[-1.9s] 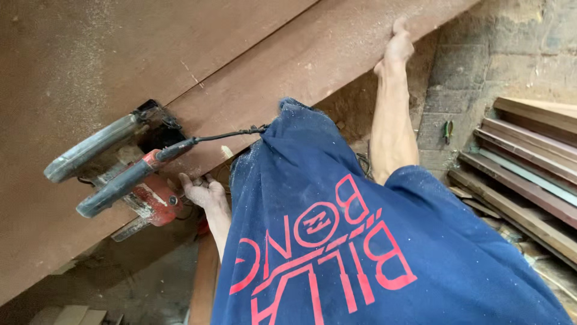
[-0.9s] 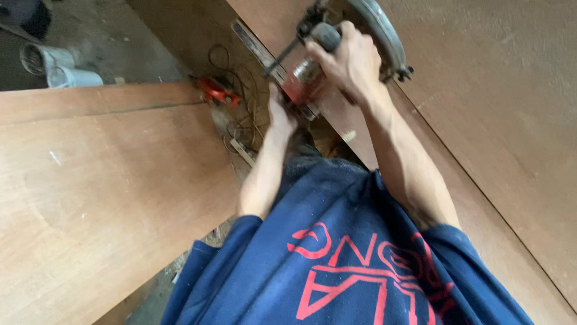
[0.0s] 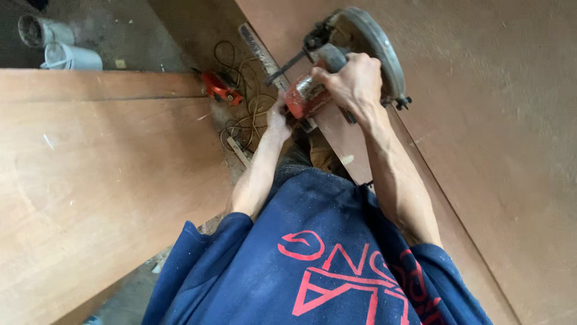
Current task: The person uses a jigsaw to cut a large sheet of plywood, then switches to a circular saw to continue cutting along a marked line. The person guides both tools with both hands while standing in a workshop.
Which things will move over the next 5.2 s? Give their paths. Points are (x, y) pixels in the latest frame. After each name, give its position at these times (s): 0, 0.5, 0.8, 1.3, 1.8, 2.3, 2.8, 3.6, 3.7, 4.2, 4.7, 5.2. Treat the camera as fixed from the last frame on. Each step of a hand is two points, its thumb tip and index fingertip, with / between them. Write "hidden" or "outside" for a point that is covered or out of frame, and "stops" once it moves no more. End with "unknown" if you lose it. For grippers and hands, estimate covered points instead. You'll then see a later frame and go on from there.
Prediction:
red and grey circular saw: (338, 70) (329, 44) (329, 43) (326, 43) (332, 49) (319, 36) (309, 17) outside outside outside outside outside
left hand: (279, 92)/(292, 93) (276, 68)/(285, 72) (279, 67)/(287, 74) (275, 69)/(285, 69) (277, 80)/(290, 81) (265, 65)/(277, 67) (260, 49)/(269, 53) (257, 19)/(263, 32) (259, 20)/(263, 35) (248, 7)/(254, 22) outside outside
right hand: (314, 71)/(334, 69) (299, 38)/(318, 37) (302, 35)/(319, 36) (299, 41)/(317, 41) (316, 63)/(326, 51) (306, 43)/(314, 29) (297, 11)/(307, 4) outside outside outside outside outside

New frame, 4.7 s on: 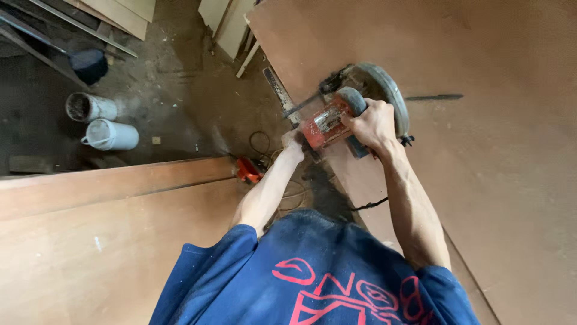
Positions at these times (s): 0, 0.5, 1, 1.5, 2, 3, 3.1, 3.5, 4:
red and grey circular saw: (350, 113) (342, 110) (322, 92) (310, 49) (296, 39) (288, 12) (289, 9) (286, 12) (282, 7)
left hand: (302, 123)/(306, 129) (297, 123)/(310, 122) (274, 97)/(283, 96) (270, 67)/(273, 64) (268, 61)/(270, 55) (253, 24)/(263, 26) (251, 25)/(260, 27) (251, 29)/(260, 32) (245, 27)/(253, 28)
right hand: (345, 119)/(353, 112) (337, 119)/(346, 109) (318, 97)/(323, 92) (299, 45)/(305, 39) (289, 33)/(293, 27) (274, 7)/(279, 1) (274, 5)/outside (274, 7)/outside outside

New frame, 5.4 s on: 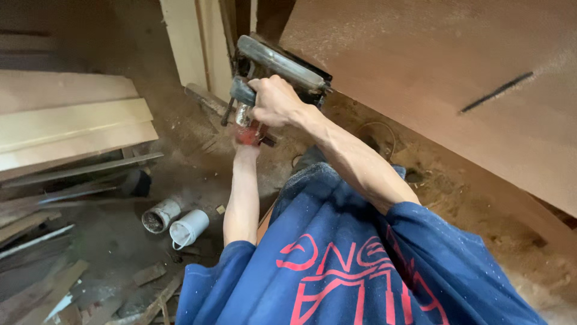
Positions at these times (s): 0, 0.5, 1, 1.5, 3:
red and grey circular saw: (269, 83) (279, 84) (282, 87) (315, 136) hidden
left hand: (244, 113)/(247, 103) (386, 129)/(396, 100) (376, 128)/(404, 96) (375, 122)/(412, 96) (402, 127)/(396, 113)
right hand: (260, 110)/(256, 99) (258, 122)/(254, 112) (255, 128)/(252, 116) (288, 166)/(287, 154) (355, 125)/(365, 122)

